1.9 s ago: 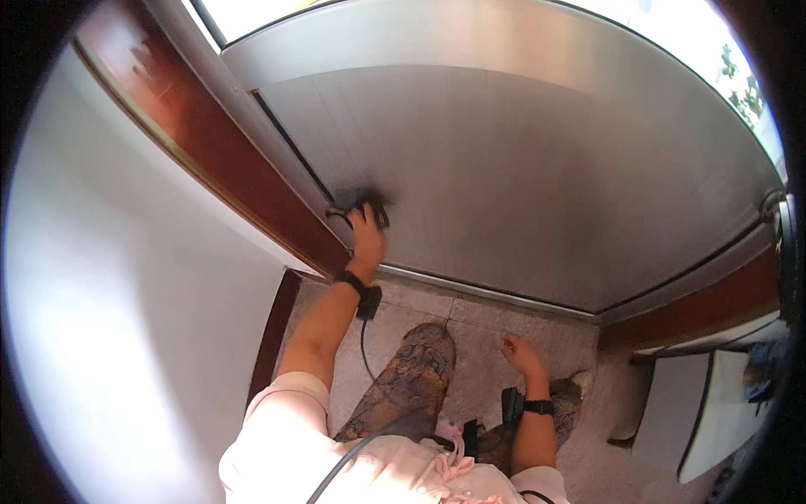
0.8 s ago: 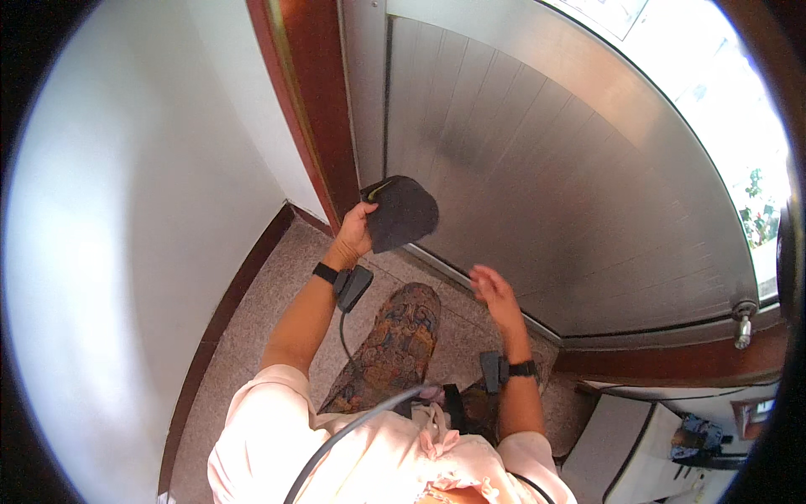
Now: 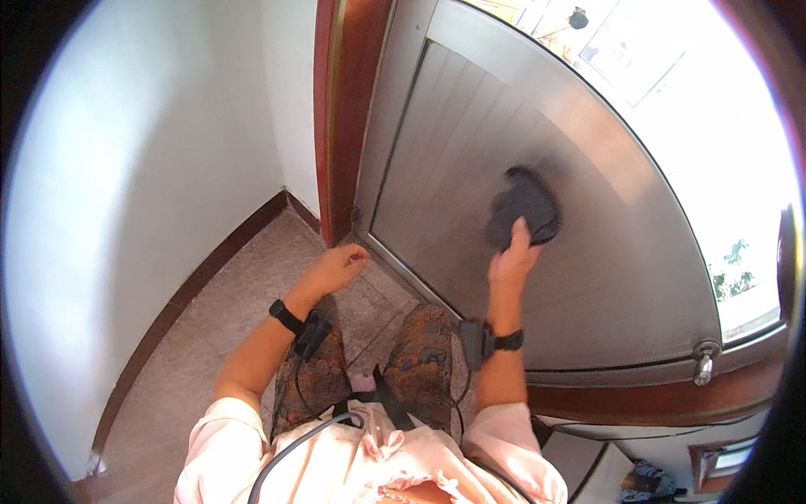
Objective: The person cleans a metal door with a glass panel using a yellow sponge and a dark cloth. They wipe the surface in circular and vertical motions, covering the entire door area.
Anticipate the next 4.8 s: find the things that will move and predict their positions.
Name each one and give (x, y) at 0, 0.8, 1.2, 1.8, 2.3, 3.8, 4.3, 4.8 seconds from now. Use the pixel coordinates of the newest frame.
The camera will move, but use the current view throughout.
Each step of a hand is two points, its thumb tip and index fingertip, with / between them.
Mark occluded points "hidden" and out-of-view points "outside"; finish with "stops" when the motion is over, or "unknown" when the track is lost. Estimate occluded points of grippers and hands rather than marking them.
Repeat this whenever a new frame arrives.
dark gray and yellow cloth: (526, 208) (498, 40) (414, 230) (382, 146) (378, 164) (408, 222) (467, 125) (489, 181)
left hand: (366, 263)/(366, 259) (358, 260)/(360, 254) (343, 267)/(343, 261) (351, 274)/(354, 268) (356, 270)/(360, 265) (377, 278)/(381, 267) (374, 289)/(375, 280) (379, 298)/(383, 291)
right hand: (514, 224)/(516, 215) (473, 61)/(495, 43) (425, 215)/(427, 213) (382, 167)/(381, 163) (391, 151)/(389, 150) (411, 237)/(408, 226) (468, 166)/(454, 138) (498, 212)/(488, 186)

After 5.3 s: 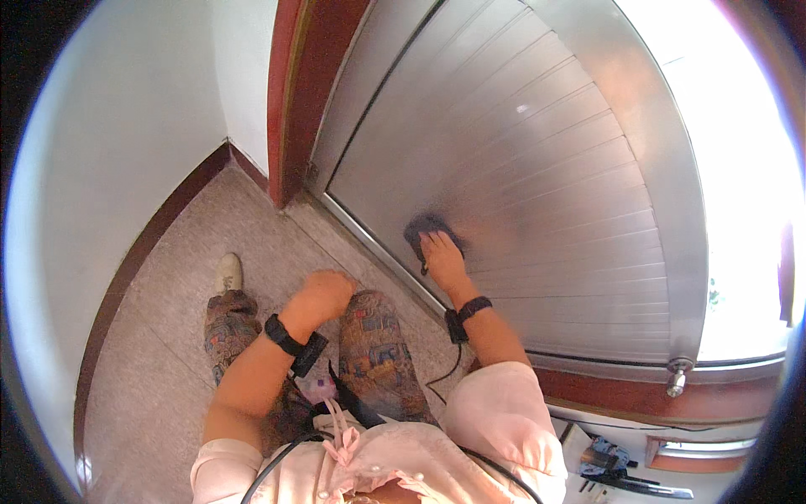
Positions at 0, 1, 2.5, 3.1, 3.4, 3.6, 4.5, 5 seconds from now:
dark gray and yellow cloth: (429, 234) (506, 245) (513, 284) (509, 301) (562, 306) (610, 322) (642, 353) (554, 348)
left hand: (342, 297)/(345, 291) (348, 316)/(349, 310) (376, 328)/(375, 320) (383, 335)/(386, 328) (381, 328)/(387, 320) (380, 326)/(389, 318) (374, 320)/(381, 314) (372, 323)/(380, 317)
right hand: (430, 250)/(425, 231) (516, 266)/(514, 246) (517, 304)/(519, 288) (506, 318)/(509, 305) (545, 322)/(561, 313) (583, 323)/(601, 322) (620, 346)/(642, 356) (539, 348)/(560, 347)

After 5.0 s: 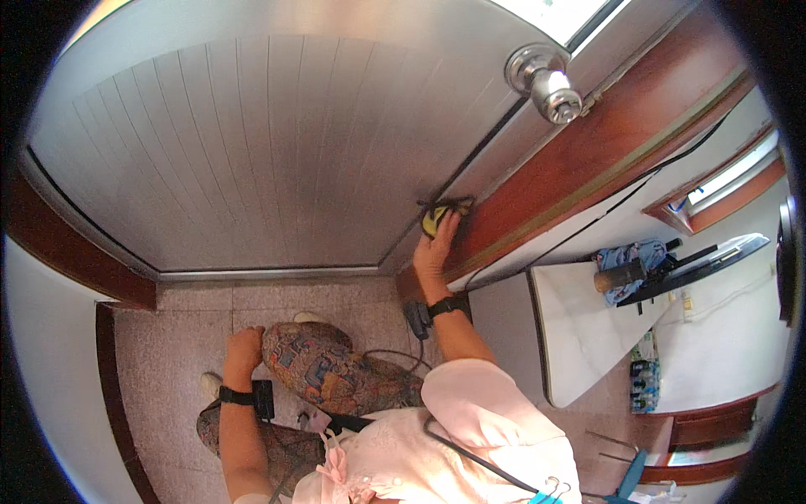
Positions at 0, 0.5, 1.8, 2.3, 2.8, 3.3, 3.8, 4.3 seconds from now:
dark gray and yellow cloth: (445, 214) (472, 182) (330, 273) (328, 267) (315, 266) (296, 268) (322, 251) (216, 201)
left hand: (256, 343)/(260, 333) (259, 342)/(262, 334) (264, 365)/(265, 353) (268, 361)/(267, 353) (261, 355)/(258, 346) (261, 343)/(259, 332) (243, 346)/(243, 335) (252, 339)/(251, 334)
right hand: (429, 228)/(451, 207) (442, 193)/(480, 181) (327, 281)/(333, 276) (327, 275)/(330, 270) (310, 272)/(315, 270) (288, 278)/(291, 273) (310, 256)/(323, 254) (220, 212)/(229, 212)

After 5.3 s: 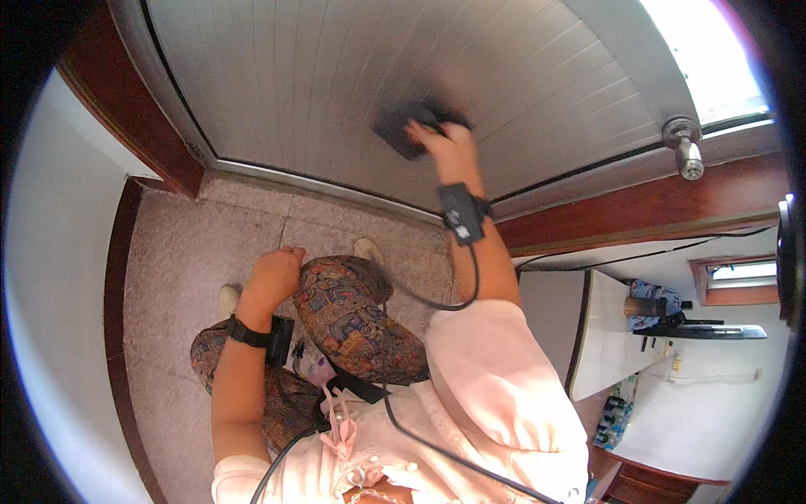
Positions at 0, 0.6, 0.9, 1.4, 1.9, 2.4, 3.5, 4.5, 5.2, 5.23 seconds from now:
dark gray and yellow cloth: (416, 129) (394, 134) (390, 21) (324, 123) (332, 62) (308, 151) (266, 150) (175, 2) (209, 134) (209, 135)
left hand: (294, 266)/(298, 257) (302, 276)/(309, 264) (281, 268)/(285, 259) (285, 254)/(286, 249) (260, 250)/(263, 238) (240, 237)/(241, 217) (195, 221)/(197, 208) (185, 222)/(185, 214) (190, 230)/(191, 219) (190, 230)/(190, 219)
right hand: (422, 131)/(426, 134) (381, 139)/(393, 136) (376, 16)/(388, 7) (332, 145)/(324, 134) (341, 95)/(327, 73) (315, 166)/(308, 156) (272, 158)/(265, 151) (197, 17)/outside (218, 153)/(215, 146) (217, 153)/(215, 147)

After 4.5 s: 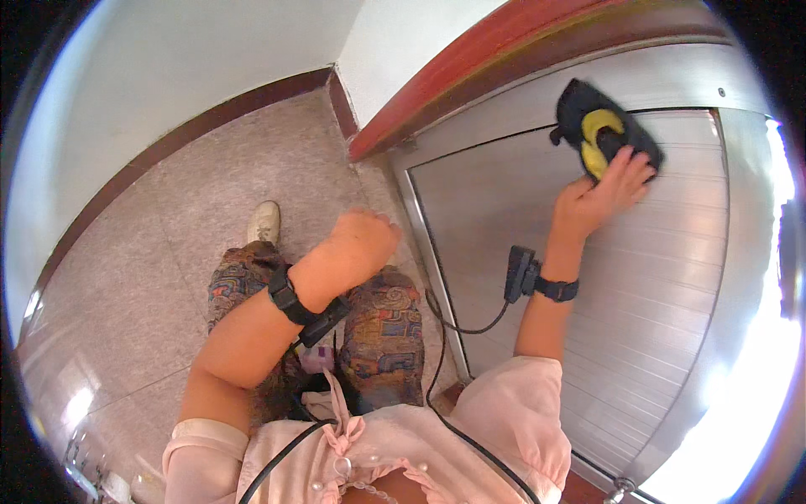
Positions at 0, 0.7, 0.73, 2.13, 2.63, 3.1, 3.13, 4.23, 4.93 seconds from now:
dark gray and yellow cloth: (604, 134) (430, 146) (429, 146) (417, 231) (417, 194) (433, 257) (430, 255) (428, 261) (441, 175)
left hand: (378, 247)/(383, 239) (371, 252)/(378, 240) (371, 252)/(378, 240) (388, 264)/(393, 249) (378, 271)/(382, 256) (382, 274)/(387, 258) (382, 275)/(387, 259) (381, 277)/(389, 259) (378, 273)/(382, 258)
right hand: (588, 170)/(616, 141) (419, 170)/(421, 159) (418, 169)/(420, 158) (413, 248)/(415, 241) (416, 202)/(420, 212) (421, 257)/(436, 267) (420, 255)/(435, 265) (416, 249)/(427, 263) (464, 181)/(460, 170)

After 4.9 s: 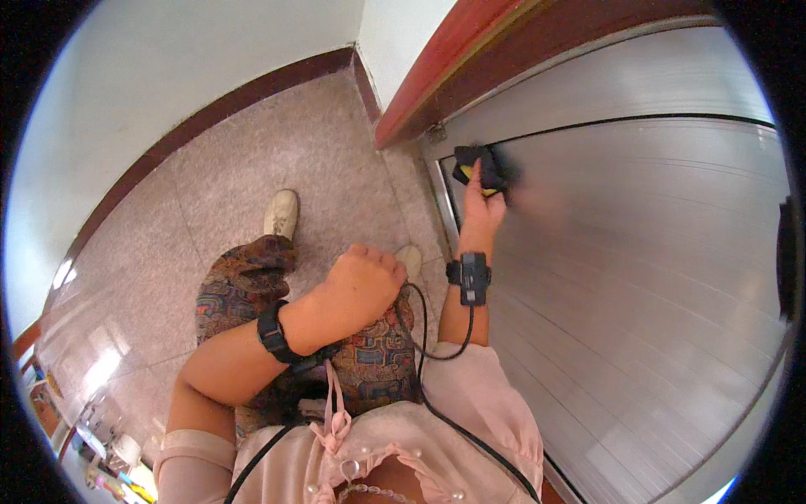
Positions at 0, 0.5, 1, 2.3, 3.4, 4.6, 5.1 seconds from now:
dark gray and yellow cloth: (479, 169) (713, 200) (577, 116) (477, 210) (461, 255) (480, 338) (478, 346)
left hand: (384, 288)/(391, 269) (387, 275)/(391, 265) (387, 271)/(387, 264) (383, 290)/(386, 280) (377, 301)/(387, 289) (363, 305)/(381, 294) (345, 313)/(360, 300)
right hand: (505, 179)/(501, 165) (719, 245)/(724, 214) (575, 164)/(576, 156) (473, 228)/(473, 212) (449, 261)/(456, 264) (473, 337)/(477, 348) (467, 340)/(471, 354)

